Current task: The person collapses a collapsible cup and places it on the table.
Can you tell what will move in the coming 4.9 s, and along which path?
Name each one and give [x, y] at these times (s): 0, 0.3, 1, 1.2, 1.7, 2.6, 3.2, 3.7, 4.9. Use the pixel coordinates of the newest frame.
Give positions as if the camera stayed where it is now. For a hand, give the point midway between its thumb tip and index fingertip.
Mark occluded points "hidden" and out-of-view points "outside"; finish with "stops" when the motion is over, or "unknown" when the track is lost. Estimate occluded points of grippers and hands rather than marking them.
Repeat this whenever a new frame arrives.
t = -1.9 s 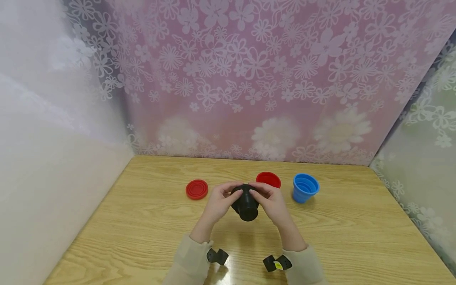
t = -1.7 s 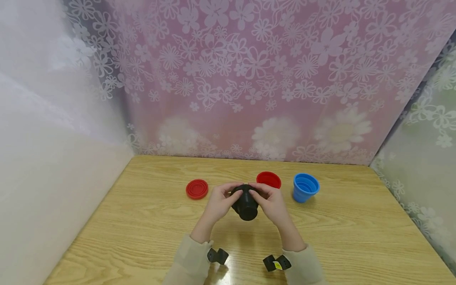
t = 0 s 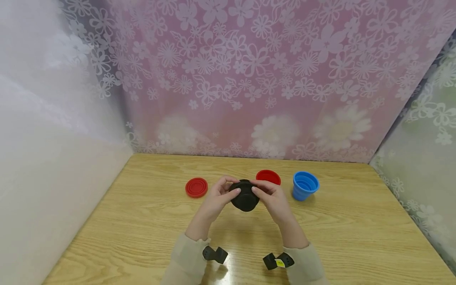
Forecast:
black collapsible cup: [245, 196] [244, 196] [245, 197] [245, 195] [244, 194] [245, 192] [248, 190] [248, 190] [247, 186]

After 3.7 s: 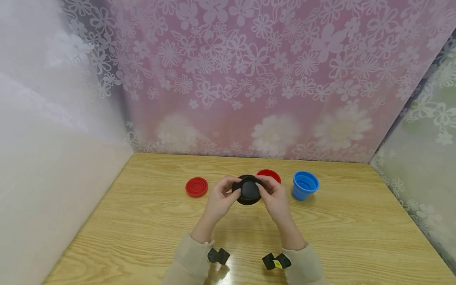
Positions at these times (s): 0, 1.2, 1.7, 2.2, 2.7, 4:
black collapsible cup: [248, 190] [247, 186] [244, 187] [240, 182] stops
left hand: [247, 186] [245, 182] [244, 182] [239, 178] [236, 175] [237, 175]

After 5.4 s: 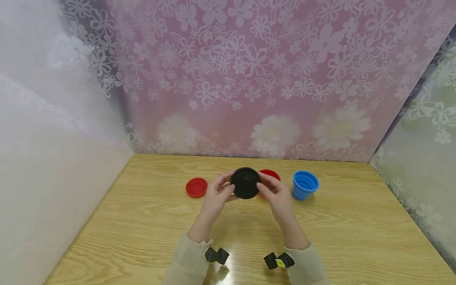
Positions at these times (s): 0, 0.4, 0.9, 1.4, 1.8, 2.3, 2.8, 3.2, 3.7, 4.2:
black collapsible cup: [245, 183] [244, 189] [245, 194] [245, 196] [244, 198] [243, 199] [247, 194] [247, 192] [248, 191] [252, 187]
left hand: [240, 178] [241, 181] [244, 184] [247, 184] [247, 185] [247, 186] [250, 181] [249, 179] [248, 178] [246, 183]
right hand: [262, 179] [258, 182] [256, 183] [255, 185] [253, 186] [253, 187] [255, 183] [256, 181] [258, 179] [264, 176]

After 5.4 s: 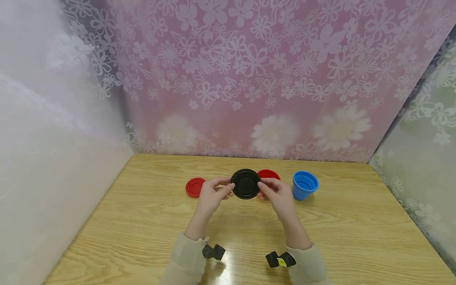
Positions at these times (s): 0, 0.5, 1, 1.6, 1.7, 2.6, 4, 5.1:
black collapsible cup: [246, 184] [246, 183] [246, 184] [246, 185] [246, 185] [246, 184] [228, 187] [228, 189]
left hand: [239, 182] [238, 182] [237, 181] [237, 182] [237, 183] [238, 182] [223, 186] [224, 189]
right hand: [263, 182] [265, 181] [266, 180] [265, 181] [265, 181] [263, 181] [243, 184] [242, 186]

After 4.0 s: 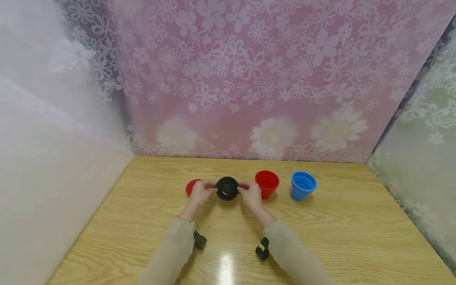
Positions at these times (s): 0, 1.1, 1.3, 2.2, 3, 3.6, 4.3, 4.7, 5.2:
left hand: [222, 187] [223, 190] [223, 190] [224, 186] [238, 188] [257, 187] [263, 182] [265, 183] [262, 182]
right hand: [242, 185] [241, 187] [241, 187] [241, 186] [259, 193] [278, 196] [279, 186] [278, 186] [275, 184]

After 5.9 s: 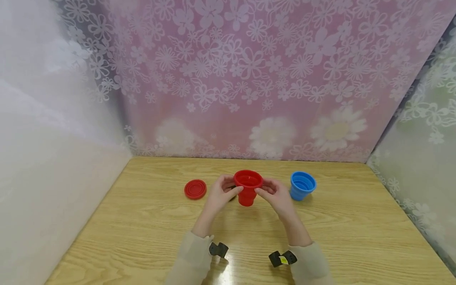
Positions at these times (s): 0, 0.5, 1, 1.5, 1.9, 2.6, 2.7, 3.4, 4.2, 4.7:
red collapsible cup: [247, 187] [245, 188] [245, 189] [246, 196] [246, 198] [247, 198] [247, 198] [248, 203] [246, 200] [249, 195]

